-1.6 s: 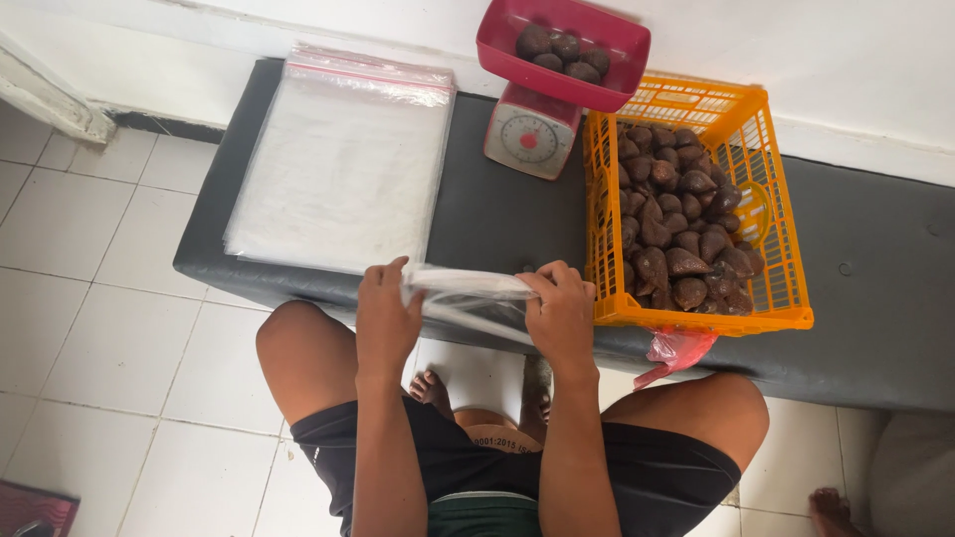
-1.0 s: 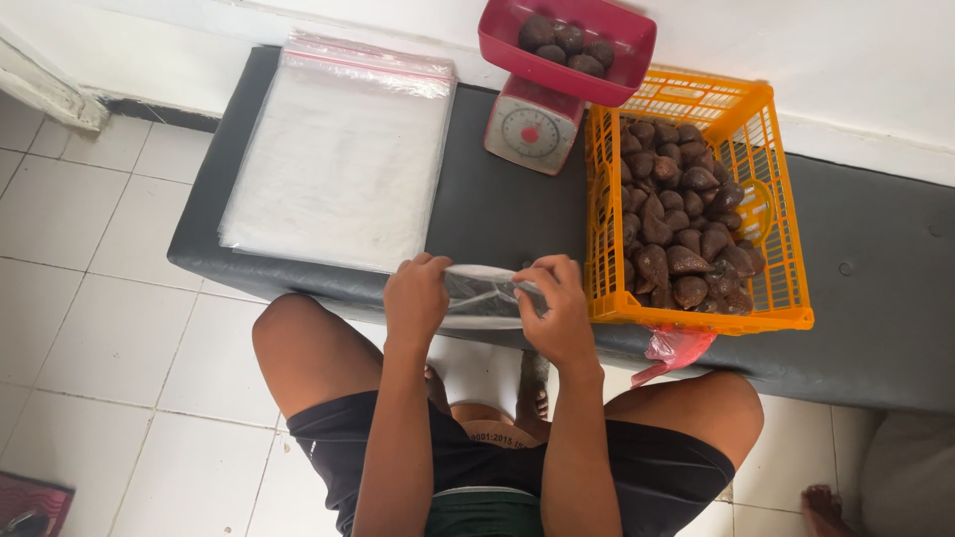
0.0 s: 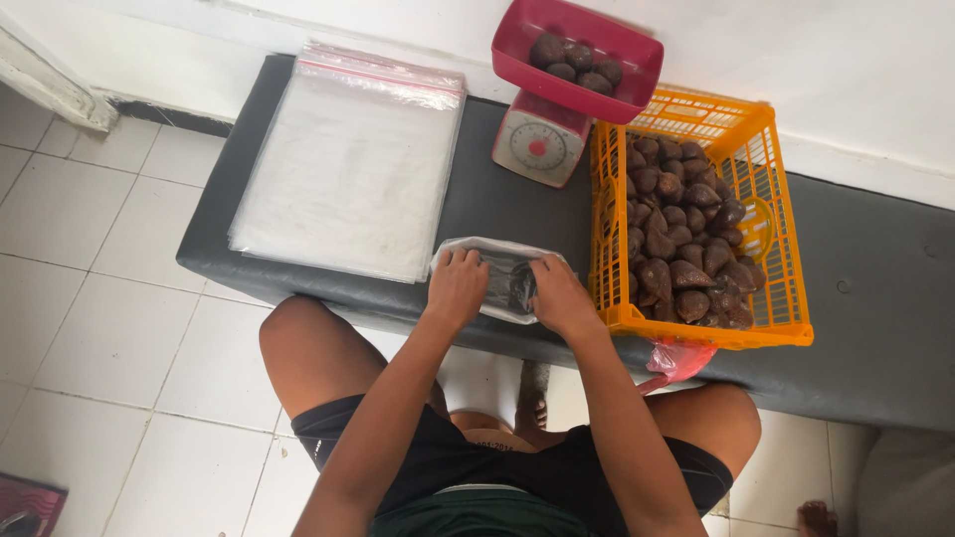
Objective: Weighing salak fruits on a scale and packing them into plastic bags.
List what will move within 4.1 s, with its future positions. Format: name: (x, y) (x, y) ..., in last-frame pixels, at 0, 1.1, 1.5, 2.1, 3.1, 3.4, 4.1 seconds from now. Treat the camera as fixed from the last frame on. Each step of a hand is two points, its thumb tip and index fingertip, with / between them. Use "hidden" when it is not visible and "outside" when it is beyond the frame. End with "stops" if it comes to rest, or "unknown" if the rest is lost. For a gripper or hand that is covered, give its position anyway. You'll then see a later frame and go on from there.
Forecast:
brown salak fruit: (561, 72) (561, 72) (561, 72) (561, 72) (576, 64) (496, 261) (465, 252)
left hand: (476, 282)/(480, 273) (479, 282)/(489, 275) (465, 270)/(431, 234) (461, 327)/(433, 261) (460, 327)/(434, 260) (445, 300)/(430, 271) (410, 283)/(414, 263)
right hand: (534, 303)/(532, 265) (536, 298)/(530, 270) (565, 261)/(560, 240) (610, 77)/(610, 61) (561, 80)/(583, 50) (490, 273)/(496, 246) (580, 231)/(585, 240)

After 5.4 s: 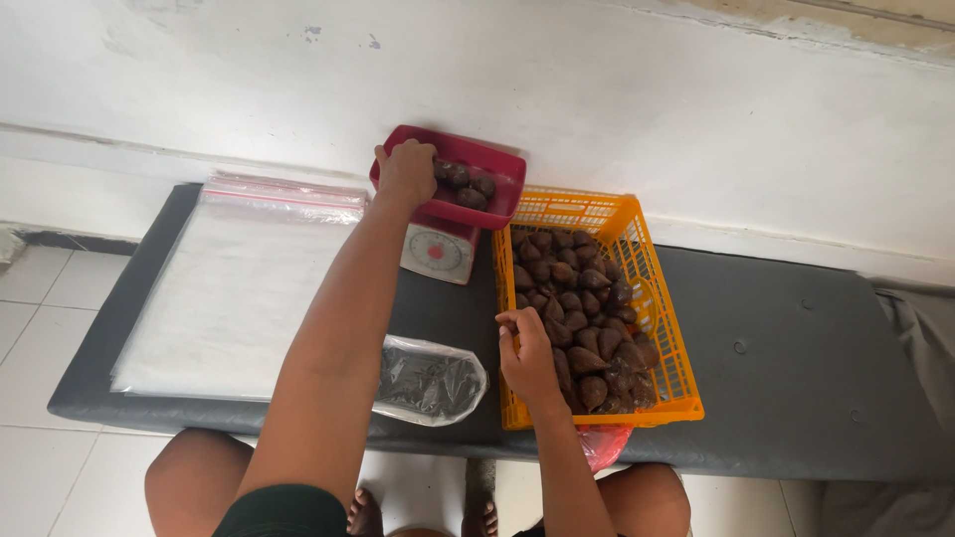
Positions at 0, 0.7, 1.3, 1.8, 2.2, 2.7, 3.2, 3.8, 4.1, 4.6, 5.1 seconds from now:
brown salak fruit: (424, 164) (374, 341) (393, 365) stops
brown salak fruit: (470, 197) (470, 197) (470, 197) (470, 197) (470, 197) (470, 197) (470, 197) (471, 198) (472, 189) (435, 359) (441, 370)
left hand: (425, 174)/(433, 160) (367, 349)/(357, 336) (405, 372)/(408, 360) (444, 430)/(450, 411) (456, 410)/(457, 404) (448, 396)/(442, 373) (364, 370)/(351, 342) (354, 366)/(343, 346) (352, 367)/(342, 348) (355, 367)/(345, 353) (354, 364)/(348, 362)
right hand: (506, 328)/(496, 323) (510, 328)/(500, 323) (510, 332)/(499, 328) (513, 333)/(503, 329) (512, 333)/(502, 327) (513, 333)/(502, 329) (500, 310)/(497, 308) (463, 195)/(493, 189) (472, 188)/(492, 174) (436, 366)/(439, 350) (450, 296)/(451, 294)

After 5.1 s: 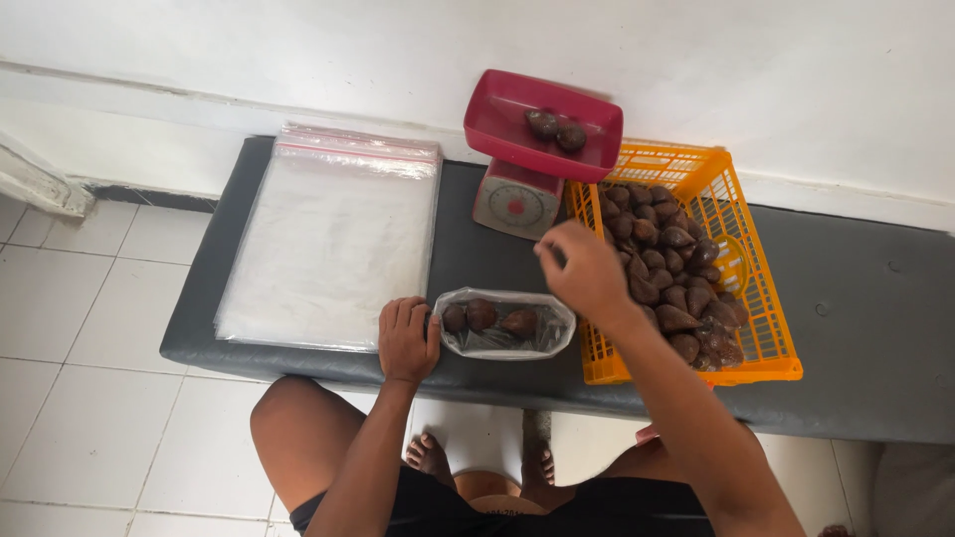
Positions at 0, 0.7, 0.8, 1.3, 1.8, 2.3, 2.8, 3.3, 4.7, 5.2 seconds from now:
brown salak fruit: (570, 136) (568, 134) (569, 139) (570, 204) (545, 304) (519, 323) (500, 330) stops
brown salak fruit: (542, 124) (542, 124) (542, 124) (542, 124) (542, 124) (542, 124) (542, 124) (542, 124) (558, 97) (513, 355)
left hand: (437, 315)/(429, 313) (437, 314)/(426, 313) (437, 314)/(426, 313) (405, 293)/(421, 294) (471, 307)/(471, 296) (516, 337)/(504, 314) (492, 342)/(498, 326) (529, 180)/(539, 170) (565, 115)/(575, 99) (509, 371)/(512, 346)
right hand: (543, 249)/(544, 247) (578, 138)/(579, 124) (577, 144)/(583, 130) (578, 223)/(591, 197) (548, 322)/(558, 300) (538, 348)/(544, 323) (609, 331)/(612, 319) (609, 328)/(611, 316) (609, 333)/(609, 320) (550, 356)/(557, 334)

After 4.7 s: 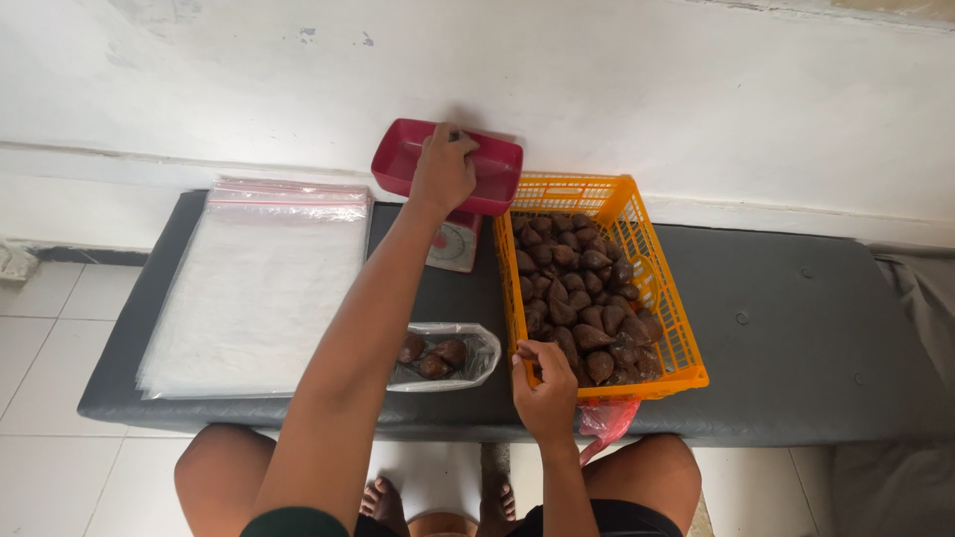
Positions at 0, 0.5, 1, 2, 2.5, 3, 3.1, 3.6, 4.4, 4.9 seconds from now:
clear plastic zip bag: (436, 357) (436, 357) (436, 357) (430, 362) (426, 368) (428, 368) (428, 369) (428, 381) (379, 388) (383, 380)
brown salak fruit: (410, 348) (410, 348) (410, 348) (410, 348) (407, 350) (405, 358) (404, 358) (405, 367) hidden hidden
brown salak fruit: (433, 365) (433, 365) (433, 365) (433, 365) (430, 367) (428, 375) (427, 376) (428, 385) hidden hidden
brown salak fruit: (460, 142) (432, 386) (453, 379) (473, 363) (469, 372) (464, 371) (462, 371) (458, 383) hidden hidden
left hand: (467, 157)/(476, 143) (427, 402)/(430, 378) (410, 427)/(408, 393) (369, 356)/(354, 348) (378, 377)/(365, 363) (375, 369)/(368, 363) (374, 368)/(369, 365) (383, 377)/(375, 365) (274, 397)/(285, 381) (287, 383)/(289, 377)
right hand: (519, 357)/(519, 345) (461, 385)/(468, 362) (439, 393)/(460, 360) (486, 356)/(508, 346) (476, 363)/(484, 358) (490, 360)/(483, 346) (490, 360)/(484, 348) (476, 375)/(476, 371) (477, 371)/(473, 363) (468, 362)/(468, 348)

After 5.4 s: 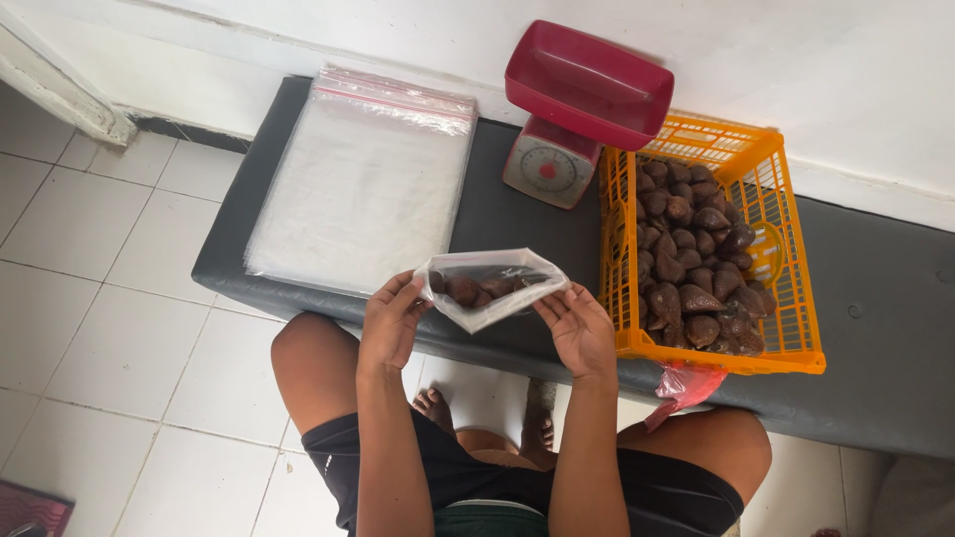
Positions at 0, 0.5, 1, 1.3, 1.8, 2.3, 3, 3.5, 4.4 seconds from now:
clear plastic zip bag: (488, 288) (480, 299) (475, 297) (485, 294) (491, 279) (484, 282) (486, 267) (491, 273) (498, 258)
left hand: (421, 280)/(424, 272) (393, 296)/(394, 288) (375, 293)/(377, 279) (395, 280)/(399, 277) (406, 268)/(410, 261) (373, 268)/(383, 262) (397, 266)/(402, 255) (389, 263)/(388, 255) (413, 252)/(415, 243)
right hand: (571, 292)/(563, 285) (573, 306)/(576, 293) (577, 297)/(574, 290) (592, 288)/(580, 285) (595, 285)/(577, 276) (591, 279)/(585, 267) (591, 269)/(581, 263) (590, 272)/(586, 259) (597, 261)/(589, 258)

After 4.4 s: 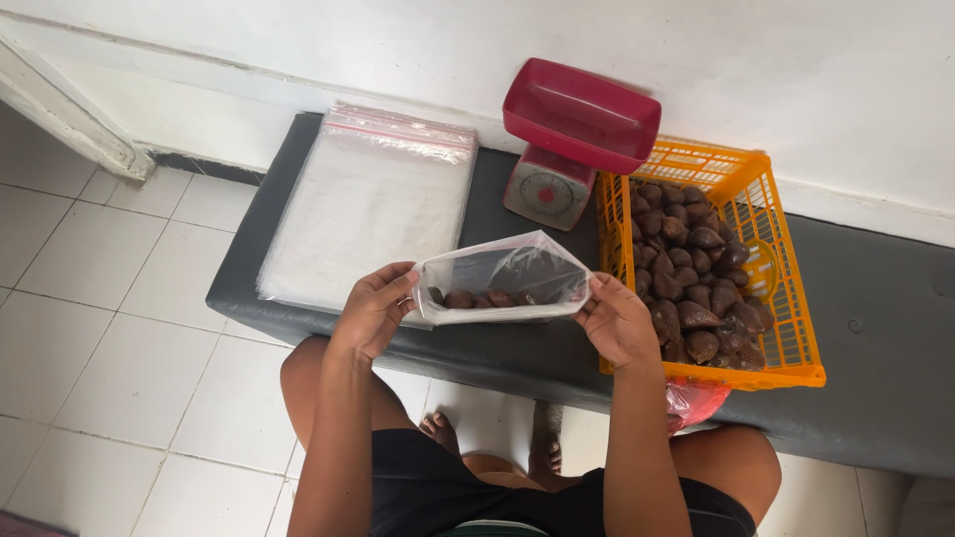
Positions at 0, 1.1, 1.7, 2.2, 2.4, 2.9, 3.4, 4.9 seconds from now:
clear plastic zip bag: (500, 280) (509, 279) (509, 289) (514, 281) (520, 276) (520, 283) (520, 279) (529, 277)
left hand: (418, 276)/(421, 267) (396, 259)/(404, 258) (397, 263)/(410, 253) (409, 259)/(409, 257) (414, 262)/(419, 254) (399, 256)/(408, 246) (402, 248)/(417, 245) (415, 241)/(417, 245)
right hand: (595, 282)/(587, 280) (634, 273)/(612, 273) (639, 277)/(633, 262) (638, 268)/(619, 268) (633, 273)/(623, 281) (644, 274)/(639, 258) (659, 268)/(632, 256) (661, 256)/(654, 247)

